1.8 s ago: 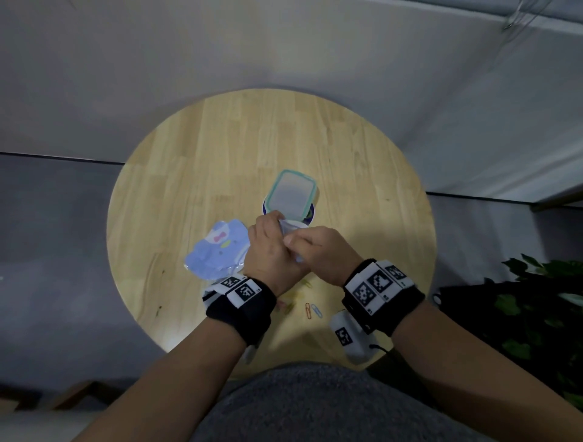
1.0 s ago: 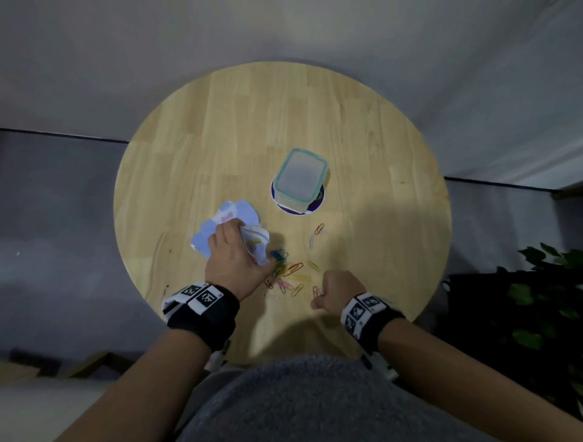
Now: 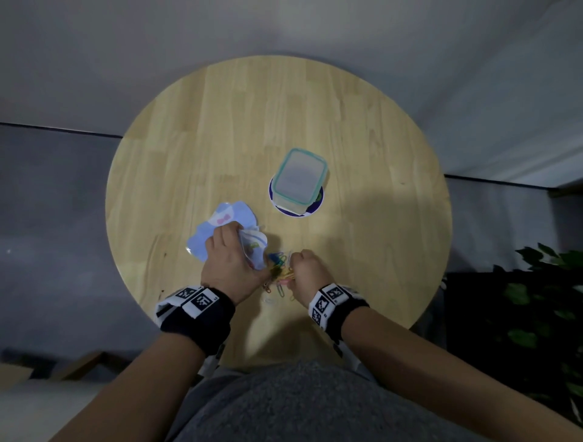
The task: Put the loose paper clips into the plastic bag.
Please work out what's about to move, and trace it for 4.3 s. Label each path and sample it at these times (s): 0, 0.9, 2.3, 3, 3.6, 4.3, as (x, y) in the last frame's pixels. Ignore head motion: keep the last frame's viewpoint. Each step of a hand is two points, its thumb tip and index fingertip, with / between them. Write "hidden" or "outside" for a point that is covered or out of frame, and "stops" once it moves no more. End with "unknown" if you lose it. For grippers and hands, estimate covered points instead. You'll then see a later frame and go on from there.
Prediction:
small clear and blue plastic bag: (254, 247) (299, 256) (249, 255) (244, 257) (278, 256) (294, 248)
bunch of colored paper clips: (281, 272) (293, 293) (293, 293) (269, 286) (315, 283) (300, 299)
left hand: (260, 253)/(242, 234) (301, 267)/(290, 238) (268, 269)/(239, 241) (264, 272)/(232, 247) (290, 270)/(265, 238) (304, 258)/(285, 230)
right hand: (290, 282)/(294, 261) (314, 241)/(320, 243) (310, 281)/(311, 281) (284, 271)/(281, 263) (308, 251)/(310, 245) (303, 241)/(291, 238)

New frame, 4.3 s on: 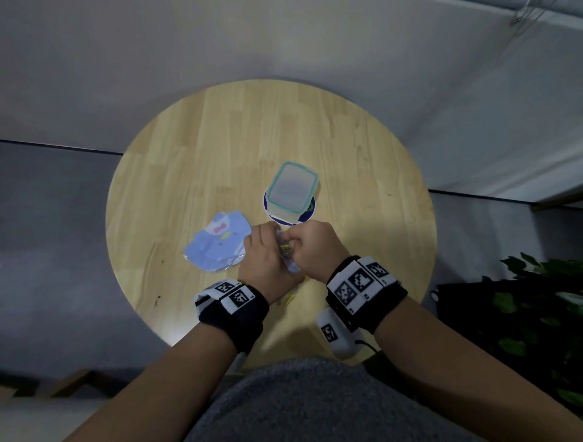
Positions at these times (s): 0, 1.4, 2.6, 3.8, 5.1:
small clear and blue plastic bag: (287, 252) (274, 243) (248, 272) (233, 268) (245, 269)
left hand: (297, 262)/(278, 235) (292, 255)/(269, 229) (261, 285)/(238, 261) (245, 280)/(224, 253) (258, 286)/(233, 256)
right hand: (296, 244)/(284, 242) (291, 254)/(271, 249) (293, 279)/(293, 278) (290, 297)/(290, 288) (289, 292)/(288, 287)

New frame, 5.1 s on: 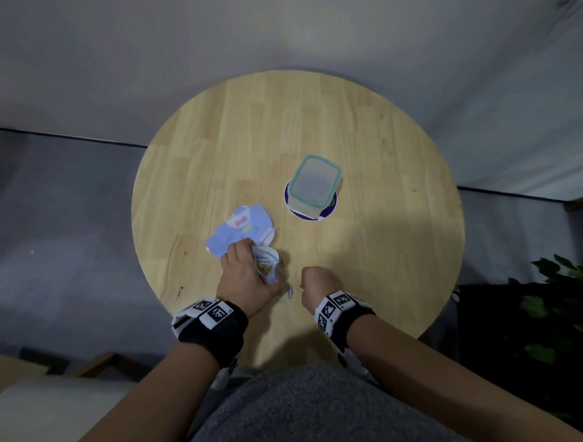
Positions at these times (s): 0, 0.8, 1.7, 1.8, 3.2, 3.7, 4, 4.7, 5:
small clear and blue plastic bag: (266, 263) (265, 261) (266, 262) (268, 261) (244, 265) (249, 267) (256, 268) (282, 238) (287, 239)
light blue paper clip: (316, 302) (316, 302) (316, 302) (316, 302) hidden (292, 267) (291, 270) (285, 227) (289, 228)
left hand: (279, 280)/(255, 250) (278, 277)/(255, 249) (278, 276)/(257, 250) (282, 276)/(259, 251) (259, 279)/(232, 252) (260, 284)/(238, 254) (270, 284)/(245, 254) (291, 244)/(275, 226) (297, 239)/(278, 219)
right hand: (310, 288)/(308, 283) (309, 288)/(307, 282) (313, 282)/(306, 278) (308, 268)/(303, 262) (271, 265)/(271, 249) (300, 269)/(299, 260) (301, 272)/(300, 265) (283, 235)/(286, 235) (296, 234)/(292, 230)

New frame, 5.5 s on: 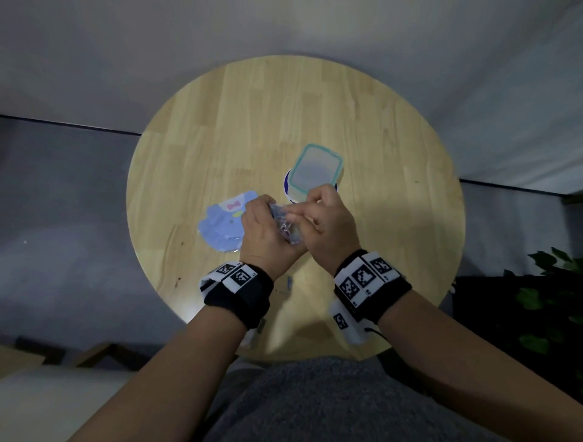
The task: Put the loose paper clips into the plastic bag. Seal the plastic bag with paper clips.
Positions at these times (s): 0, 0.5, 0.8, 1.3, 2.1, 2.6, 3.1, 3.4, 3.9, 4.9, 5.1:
small clear and blue plastic bag: (287, 226) (236, 251) (241, 266) (256, 264) (270, 254) (275, 242) (306, 232) (320, 234) (323, 235) (329, 219) (332, 216)
left hand: (303, 230)/(275, 204) (252, 267)/(224, 239) (254, 281)/(230, 256) (269, 279)/(244, 255) (282, 269)/(261, 243) (289, 244)/(265, 226) (312, 244)/(297, 214) (323, 248)/(324, 227) (329, 245)/(331, 224) (330, 212)/(331, 208) (334, 208)/(334, 204)
right hand: (294, 212)/(289, 209) (277, 297)/(291, 278) (294, 295)/(287, 289) (305, 295)/(295, 285) (302, 240)/(296, 235) (280, 235)/(270, 228) (323, 220)/(313, 218) (335, 210)/(331, 211) (326, 227)/(318, 223) (337, 202)/(335, 199) (343, 192)/(345, 192)

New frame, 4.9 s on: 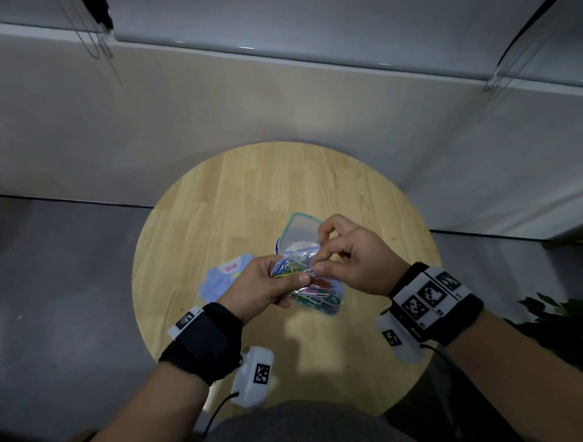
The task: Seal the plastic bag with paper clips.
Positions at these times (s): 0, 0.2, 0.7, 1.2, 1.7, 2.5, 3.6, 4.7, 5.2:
small clear and blue plastic bag: (309, 281) (311, 279) (312, 276) (318, 279) (315, 269) (321, 278) (324, 271) (226, 289) (238, 294)
yellow paper clip: hidden hidden (346, 241) (345, 241) (344, 241) hidden (354, 244) (321, 254) (320, 269)
left hand: (308, 275)/(310, 271) (311, 272)/(312, 268) (315, 271)/(315, 257) (318, 275)/(320, 265) (310, 249)/(315, 243) (312, 254)/(320, 248) (314, 250)/(323, 244) (213, 282)/(221, 277) (231, 290)/(236, 283)
right hand: (314, 266)/(312, 264) (317, 258)/(320, 257) (327, 254)/(333, 253) (326, 258)/(316, 258) (322, 258)/(319, 239) (327, 271)/(327, 259) (333, 262)/(335, 238) (313, 312)/(299, 284) (333, 262)/(320, 245)

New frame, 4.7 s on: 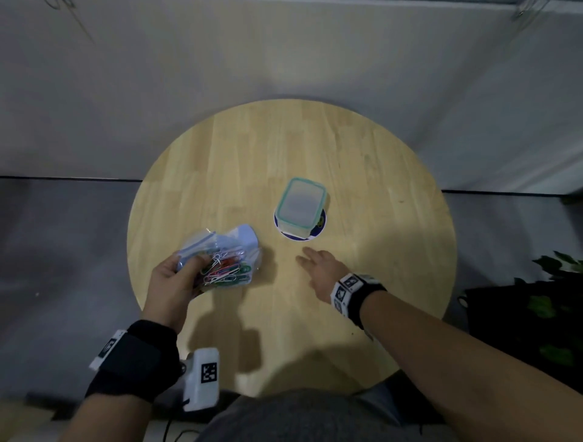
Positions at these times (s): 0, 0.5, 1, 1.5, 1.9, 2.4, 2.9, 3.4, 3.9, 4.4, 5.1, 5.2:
small clear and blue plastic bag: (220, 262) (233, 268) (255, 279) (280, 255) (287, 243) (295, 233) (297, 231) (306, 241) (308, 246) (307, 265) (312, 272) (314, 273)
yellow paper clip: (322, 221) (322, 236) (322, 252) (292, 230) (290, 214) hidden hidden hidden hidden hidden hidden hidden
left hand: (206, 257)/(214, 250) (225, 264)/(230, 256) (257, 277)/(260, 264) (285, 259)/(286, 237) (293, 250)/(296, 228) (296, 228)/(298, 210) (287, 212)/(297, 203) (293, 219)/(304, 213) (303, 224)/(305, 219) (305, 238)/(300, 247) (312, 248)/(302, 253) (314, 249)/(308, 253)
right hand: (316, 281)/(300, 253) (336, 229)/(322, 212) (337, 255)/(331, 250) (309, 227)/(306, 230) (304, 207)/(300, 211) (305, 210)/(290, 212) (301, 216)/(296, 198) (310, 224)/(302, 220) (324, 227)/(330, 232) (323, 240)/(326, 242) (320, 246)/(324, 248) (321, 246)/(323, 250)

